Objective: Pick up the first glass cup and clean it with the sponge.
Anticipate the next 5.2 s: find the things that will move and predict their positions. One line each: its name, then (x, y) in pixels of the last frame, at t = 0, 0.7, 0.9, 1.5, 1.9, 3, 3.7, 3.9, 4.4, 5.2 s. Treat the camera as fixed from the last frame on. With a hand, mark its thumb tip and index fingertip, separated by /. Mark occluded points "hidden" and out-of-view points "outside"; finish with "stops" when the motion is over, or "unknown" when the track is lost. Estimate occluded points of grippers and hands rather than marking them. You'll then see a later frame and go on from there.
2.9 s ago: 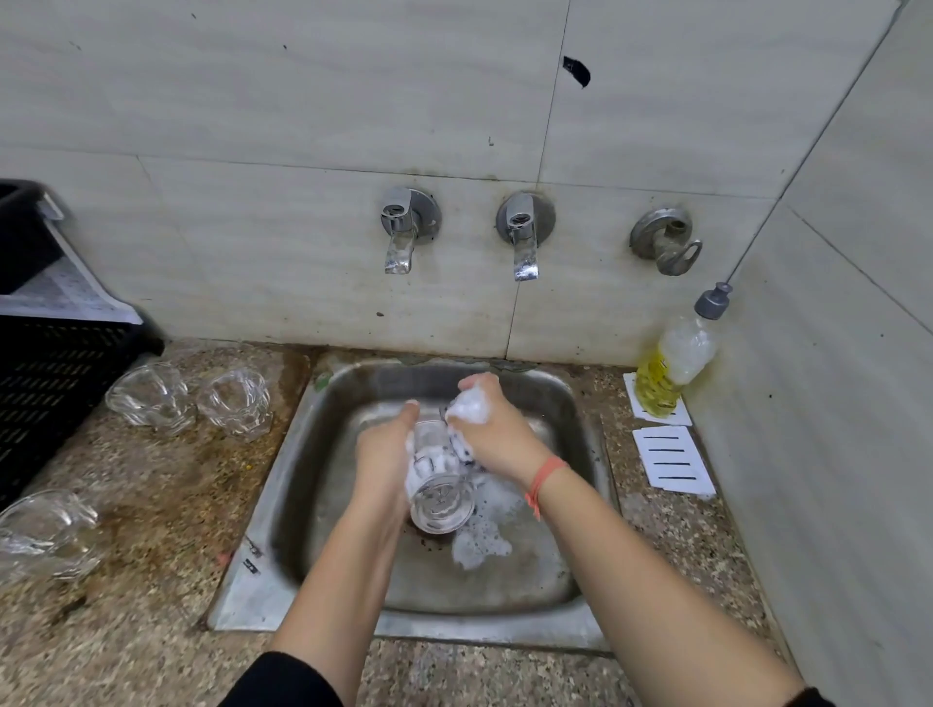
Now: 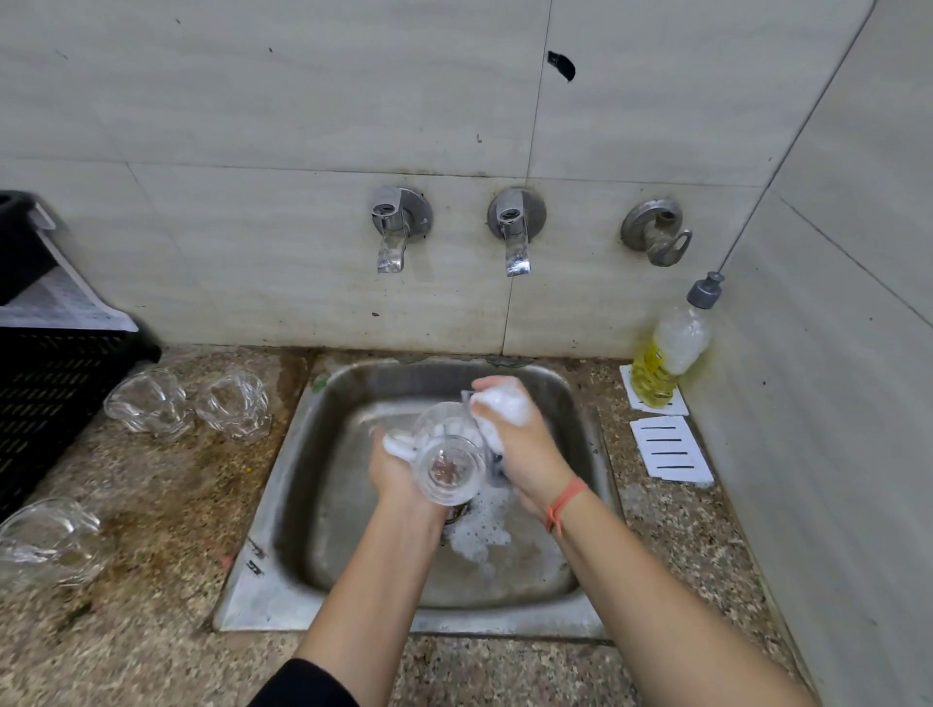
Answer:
clear glass cup with handle: (448, 456) (445, 449) (450, 452) (433, 464) (437, 469) (421, 447) (431, 449) (436, 447) (419, 456) (411, 459)
soapy dark sponge: (488, 423) (483, 424) (492, 433) (471, 432) (438, 434) (488, 435) (483, 441) (481, 442) (472, 415) (425, 456)
left hand: (393, 413)/(443, 424) (424, 418)/(439, 423) (427, 424)/(450, 427) (397, 423)/(399, 441) (407, 433)/(412, 439) (405, 396)/(383, 439) (390, 395)/(440, 428) (427, 404)/(437, 415) (395, 413)/(432, 431) (400, 414)/(442, 429)
right hand: (465, 406)/(470, 406) (454, 408)/(454, 386) (469, 416)/(469, 402) (469, 412)/(452, 423) (447, 465)/(426, 399) (477, 411)/(475, 422) (457, 423)/(439, 414) (463, 422)/(441, 421) (472, 434)/(479, 416) (409, 455)/(395, 450)

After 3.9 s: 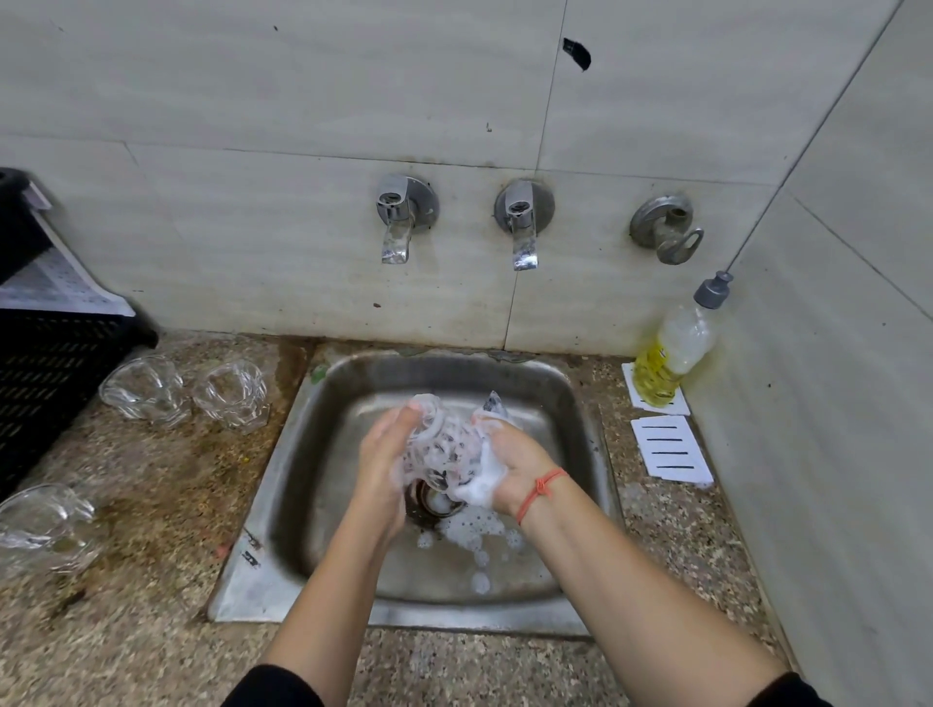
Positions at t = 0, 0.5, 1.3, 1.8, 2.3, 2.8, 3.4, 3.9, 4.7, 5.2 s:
clear glass cup with handle: (437, 442) (420, 450) (411, 453) (418, 429) (436, 432) (430, 421) (427, 414) (423, 412) (434, 408) (435, 412)
soapy dark sponge: (483, 437) (474, 410) (427, 451) (430, 421) (446, 440) (446, 432) (445, 422) (444, 424) (463, 415) (453, 435)
left hand: (430, 398)/(439, 410) (395, 406)/(433, 425) (401, 408)/(444, 423) (411, 381)/(442, 390) (423, 380)/(427, 386) (424, 369)/(432, 378) (420, 379)/(423, 395) (409, 380)/(427, 386) (435, 367)/(457, 376) (425, 375)/(438, 381)
right hand: (465, 417)/(442, 415) (474, 430)/(481, 412) (410, 450)/(396, 444) (434, 384)/(422, 409) (450, 386)/(426, 393) (449, 392)/(436, 396) (431, 412)/(440, 416) (430, 416)/(420, 422) (433, 417)/(435, 429) (427, 437)/(425, 443)

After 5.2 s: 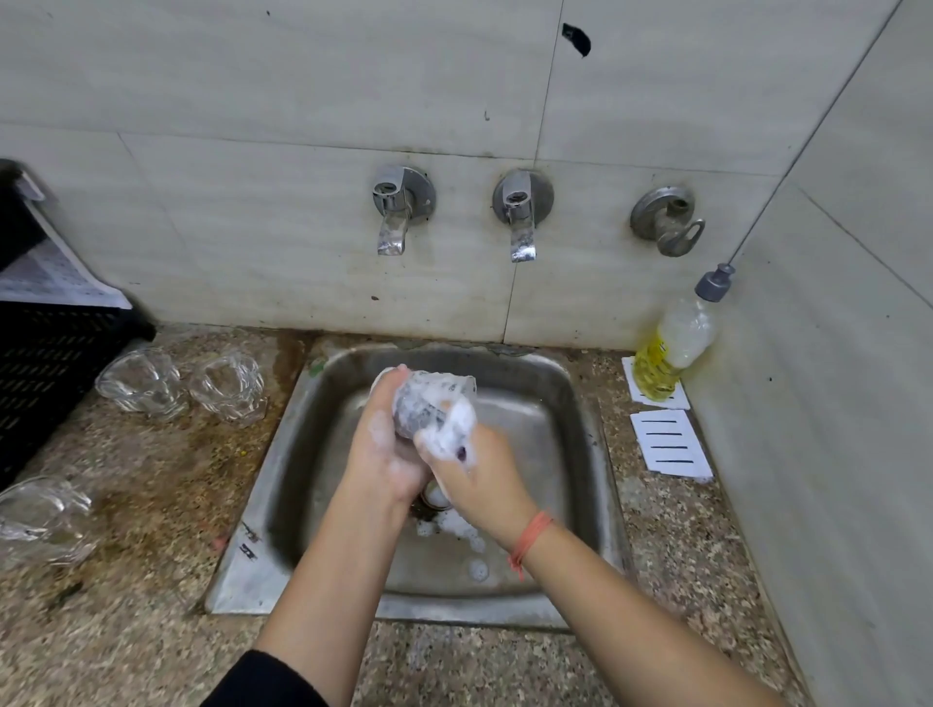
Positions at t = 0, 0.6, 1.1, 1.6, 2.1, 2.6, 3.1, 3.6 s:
clear glass cup with handle: (432, 405) (437, 411) (437, 411) (434, 410) (448, 414) (439, 418) (469, 419) (432, 433)
soapy dark sponge: (449, 429) (458, 440) (464, 421) (458, 425) (465, 433) (466, 434) (495, 430) (473, 420)
left hand: (421, 368)/(435, 374) (416, 358)/(447, 376) (435, 373)/(451, 376) (432, 373)/(431, 382) (439, 358)/(449, 360) (425, 370)/(433, 365) (441, 380)/(483, 364) (430, 408)/(434, 417)
right hand: (423, 431)/(422, 436) (451, 388)/(422, 389) (437, 404)/(426, 401) (442, 399)/(425, 407) (455, 389)/(430, 382) (433, 448)/(414, 410) (492, 365)/(477, 384) (496, 399)/(490, 394)

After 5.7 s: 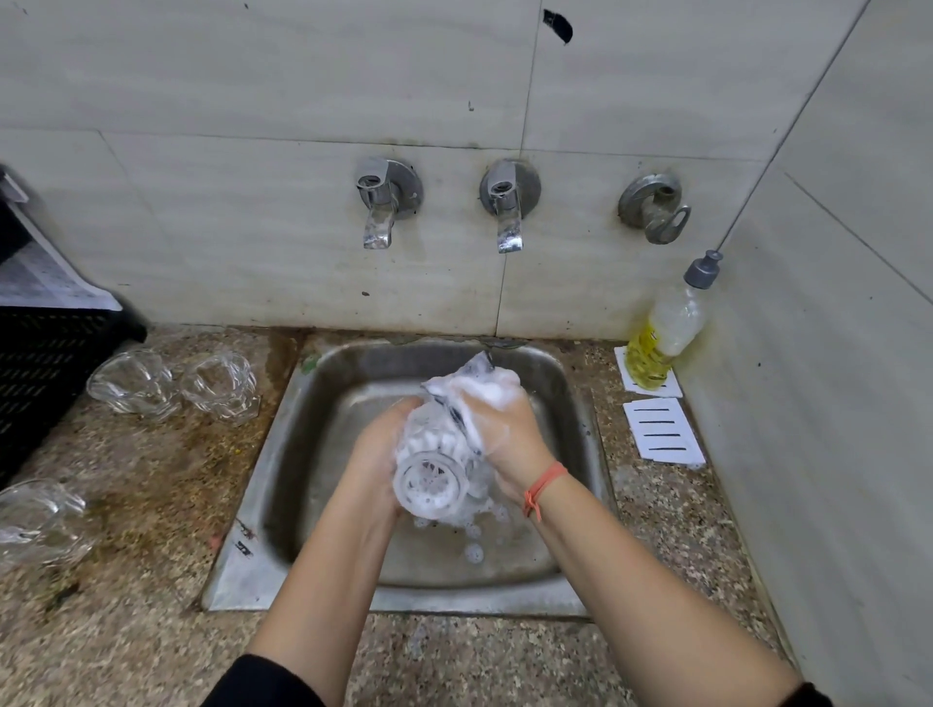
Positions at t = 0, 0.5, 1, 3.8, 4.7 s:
clear glass cup with handle: hidden (408, 437) (431, 455) (448, 419) (447, 424)
soapy dark sponge: hidden hidden (462, 380) (484, 377) (481, 368)

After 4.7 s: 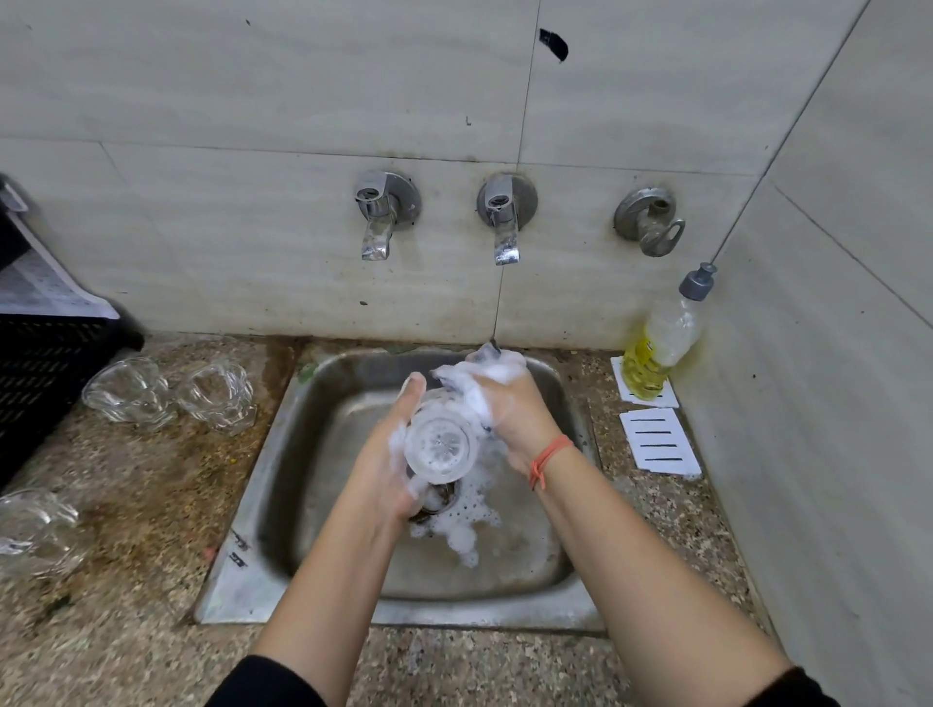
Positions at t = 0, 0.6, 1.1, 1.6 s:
clear glass cup with handle: (443, 434) (423, 414) (418, 416) (426, 427)
soapy dark sponge: (478, 379) (477, 409) (476, 382) (450, 438)
left hand: (428, 371)/(463, 398) (387, 359)/(419, 377) (393, 376)/(415, 398) (412, 380)/(445, 392)
right hand: (437, 365)/(446, 381) (468, 399)/(466, 396) (481, 398)/(477, 381) (443, 426)/(439, 456)

